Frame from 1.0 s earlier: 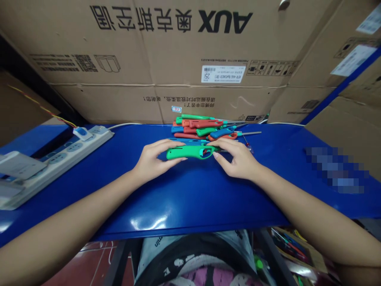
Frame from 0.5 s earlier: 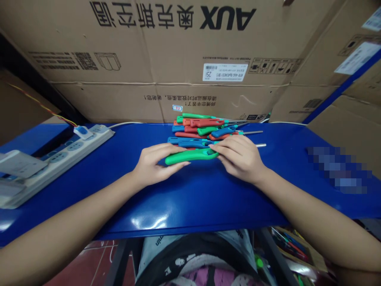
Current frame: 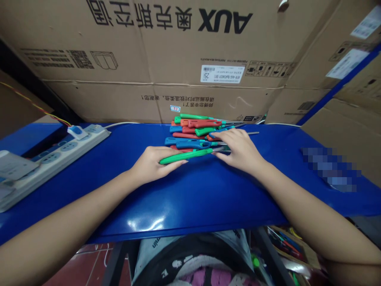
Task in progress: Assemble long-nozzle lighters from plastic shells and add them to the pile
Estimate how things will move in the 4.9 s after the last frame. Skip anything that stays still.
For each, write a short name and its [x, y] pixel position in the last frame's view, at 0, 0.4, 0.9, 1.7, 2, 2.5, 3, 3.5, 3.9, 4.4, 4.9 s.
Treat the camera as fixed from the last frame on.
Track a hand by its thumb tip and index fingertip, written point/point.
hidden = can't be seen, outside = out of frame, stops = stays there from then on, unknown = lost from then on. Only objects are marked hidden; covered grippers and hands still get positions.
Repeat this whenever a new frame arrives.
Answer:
green long-nozzle lighter: [195, 154] [191, 150] [194, 160] [195, 165] [195, 166] [196, 161] [198, 168] [202, 170] [208, 171] [212, 175] [205, 177]
small igniter part with thin red wire: hidden hidden [248, 146] [248, 146] [248, 146] [248, 146] [248, 146] [247, 146] [268, 122] [160, 133] [132, 154]
left hand: [185, 164]/[188, 155] [183, 160]/[183, 153] [181, 166]/[187, 156] [186, 173]/[190, 164] [186, 172]/[190, 164] [190, 170]/[193, 160] [193, 172]/[195, 165] [186, 175]/[189, 167] [190, 177]/[194, 168] [191, 185]/[203, 171] [191, 187]/[203, 180]
right hand: [214, 152]/[212, 137] [220, 146]/[218, 144] [211, 162]/[212, 161] [210, 164]/[216, 166] [209, 165]/[214, 166] [209, 162]/[208, 161] [206, 178]/[210, 173] [246, 146]/[252, 145] [263, 130]/[265, 129] [169, 131]/[169, 132] [149, 150]/[146, 149]

